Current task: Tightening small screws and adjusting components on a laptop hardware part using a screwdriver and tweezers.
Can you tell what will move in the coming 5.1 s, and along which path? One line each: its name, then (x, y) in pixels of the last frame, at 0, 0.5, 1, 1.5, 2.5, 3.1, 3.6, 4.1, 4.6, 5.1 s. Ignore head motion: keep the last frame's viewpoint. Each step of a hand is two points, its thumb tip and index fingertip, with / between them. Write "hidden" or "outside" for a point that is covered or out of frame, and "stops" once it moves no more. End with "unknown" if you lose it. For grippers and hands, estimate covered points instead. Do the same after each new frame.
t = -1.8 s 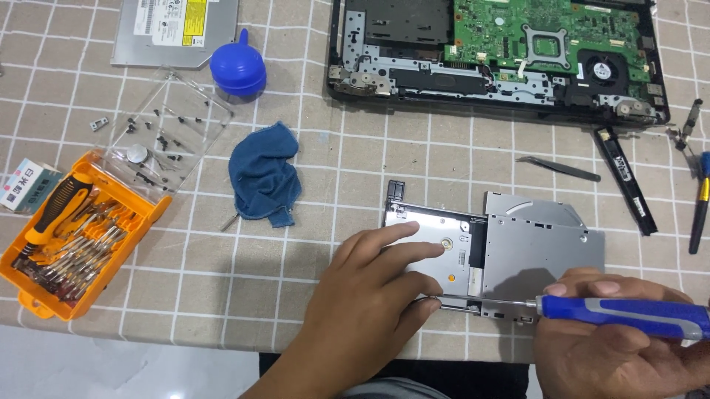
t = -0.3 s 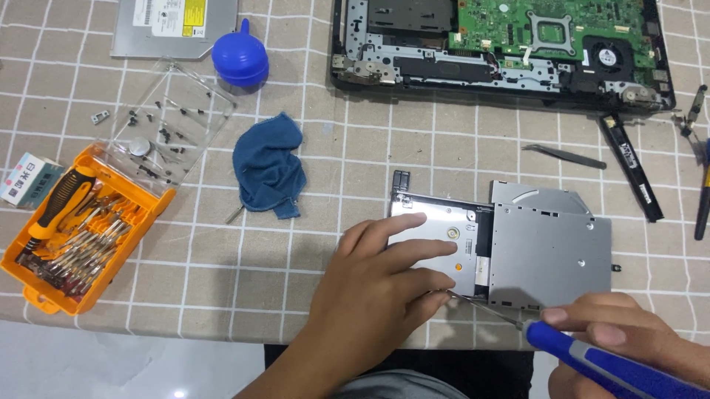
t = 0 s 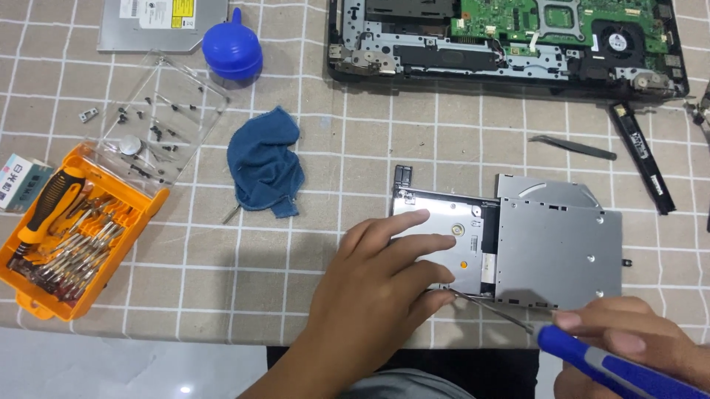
blue and grey screwdriver: (577, 351) (549, 366) (543, 374) (608, 339) outside (682, 299) (619, 276) (599, 298) (608, 330) (611, 334)
curved dark tweezers: (574, 146) (574, 146) (574, 146) (574, 146) hidden (413, 279) (412, 334) (423, 320) (428, 322) (426, 317)
left hand: (452, 291)/(445, 283) (453, 285)/(428, 287) (462, 285)/(427, 287) (465, 291)/(446, 264) (593, 144)/(609, 136) (416, 270)/(423, 280) (406, 331)/(416, 316) (413, 309)/(425, 313) stops
right hand: (592, 362)/(592, 330) (593, 378)/(560, 342) (554, 390)/(556, 364) (656, 356)/(669, 341) outside outside (696, 300)/outside (664, 307)/outside (660, 333)/outside (666, 336)/outside

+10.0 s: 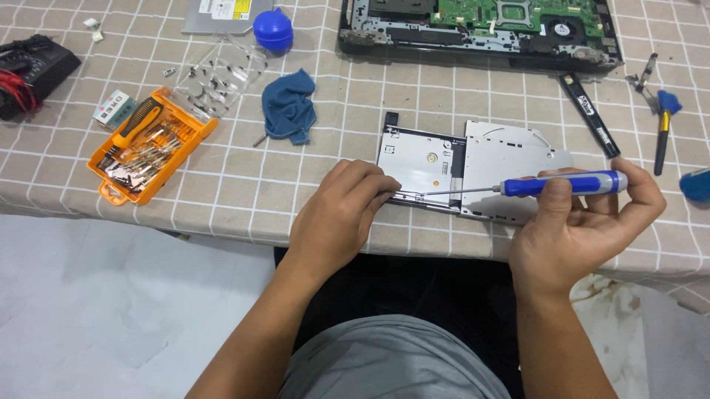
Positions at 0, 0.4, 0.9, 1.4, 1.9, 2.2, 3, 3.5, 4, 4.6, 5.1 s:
blue and grey screwdriver: (525, 187) (525, 187) (530, 190) (525, 214) (532, 188) (526, 177) (510, 186) (504, 177) (491, 162) (460, 144) (453, 163)
right hand: (561, 171)/(617, 171) (562, 171)/(620, 176) (570, 181)/(631, 183) (547, 223)/(628, 216) (559, 193)/(649, 179) (549, 178)/(645, 153) (528, 184)/(607, 164) (518, 170)/(599, 144) (497, 153)/(572, 108) (465, 153)/(504, 79) (453, 174)/(492, 112)

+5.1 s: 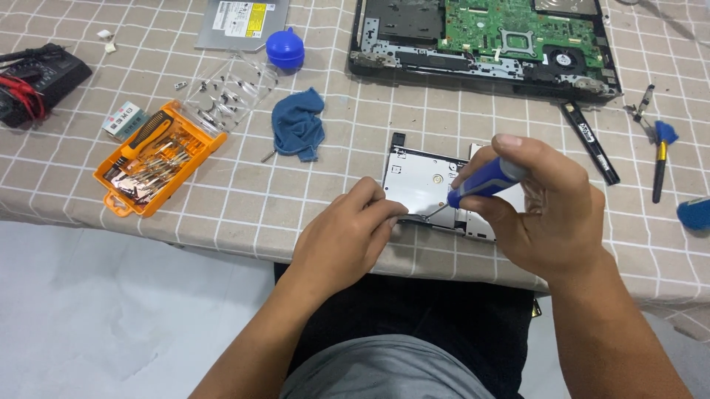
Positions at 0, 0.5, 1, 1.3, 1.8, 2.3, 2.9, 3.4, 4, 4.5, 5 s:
blue and grey screwdriver: (466, 191) (472, 195) (483, 202) (483, 206) (490, 206) (481, 207) (474, 204) (468, 199) (470, 198) (473, 189) (482, 196)
right hand: (465, 200)/(507, 145) (472, 205)/(517, 154) (482, 213)/(541, 165) (481, 217)/(536, 169) (486, 214)/(565, 179) (479, 210)/(546, 179) (473, 209)/(521, 175) (480, 198)/(510, 165) (477, 202)/(510, 165) (473, 199)/(521, 155) (482, 184)/(530, 163)

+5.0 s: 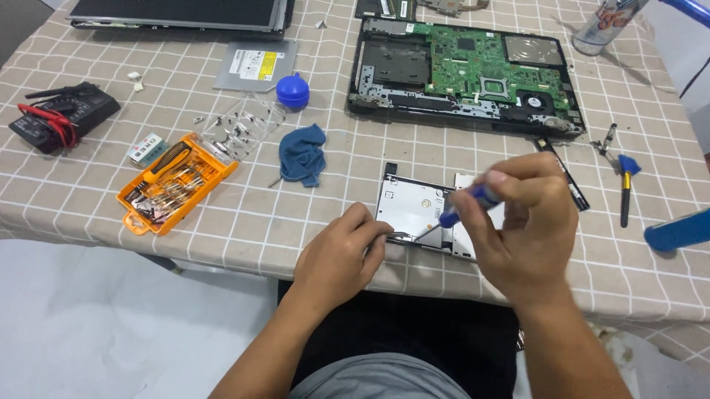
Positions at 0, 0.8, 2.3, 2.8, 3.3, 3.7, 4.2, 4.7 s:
blue and grey screwdriver: (456, 214) (441, 209) hidden hidden (548, 144) (488, 157) (476, 160) (525, 136)
curved dark tweezers: (392, 235) (351, 209) (393, 130) (396, 131) (416, 131) (418, 144) (416, 146) (401, 146)
left hand: (382, 239)/(387, 232) (354, 209)/(366, 200) (389, 129)/(387, 130) (393, 131)/(392, 128) (416, 133)/(419, 128) (421, 145)/(423, 139) (420, 148)/(423, 145) (406, 144)/(408, 150)
right hand: (456, 205)/(492, 187) (447, 203)/(474, 181) unknown

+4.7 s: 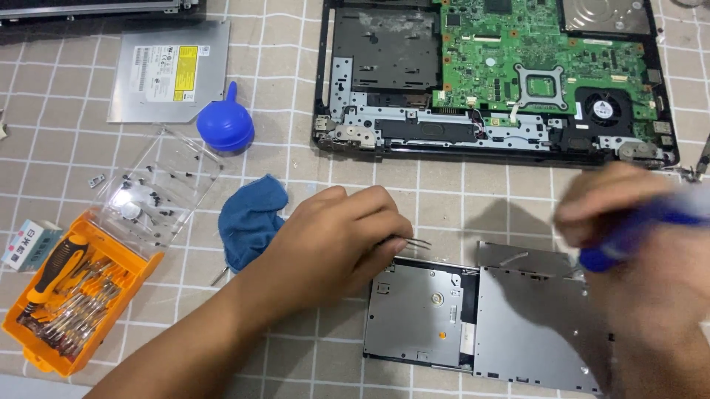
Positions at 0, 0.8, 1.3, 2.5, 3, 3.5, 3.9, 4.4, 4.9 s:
blue and grey screwdriver: (608, 253) (545, 246) (559, 238) (582, 224) (508, 231) (499, 245) (497, 246) (512, 241) (519, 243)
curved dark tweezers: (396, 239) (400, 244) (406, 244) (400, 236) (403, 244) (404, 257) (404, 257) (419, 253) (423, 252)
left hand: (403, 242)/(406, 241) (395, 241)/(400, 235) (402, 243)/(406, 237) (404, 240)/(409, 237) (414, 249)/(419, 248) (421, 258)/(423, 264) (422, 260)/(426, 262) (421, 259)/(433, 246) (426, 266)/(434, 241)
right hand: (623, 233)/(572, 217) (596, 253)/(560, 226) (637, 253)/(585, 217) (681, 257)/(622, 212) (462, 262)/(459, 243) (454, 269)/(454, 257) (449, 270)/(454, 259) (458, 260)/(461, 250) (465, 262)/(466, 248)

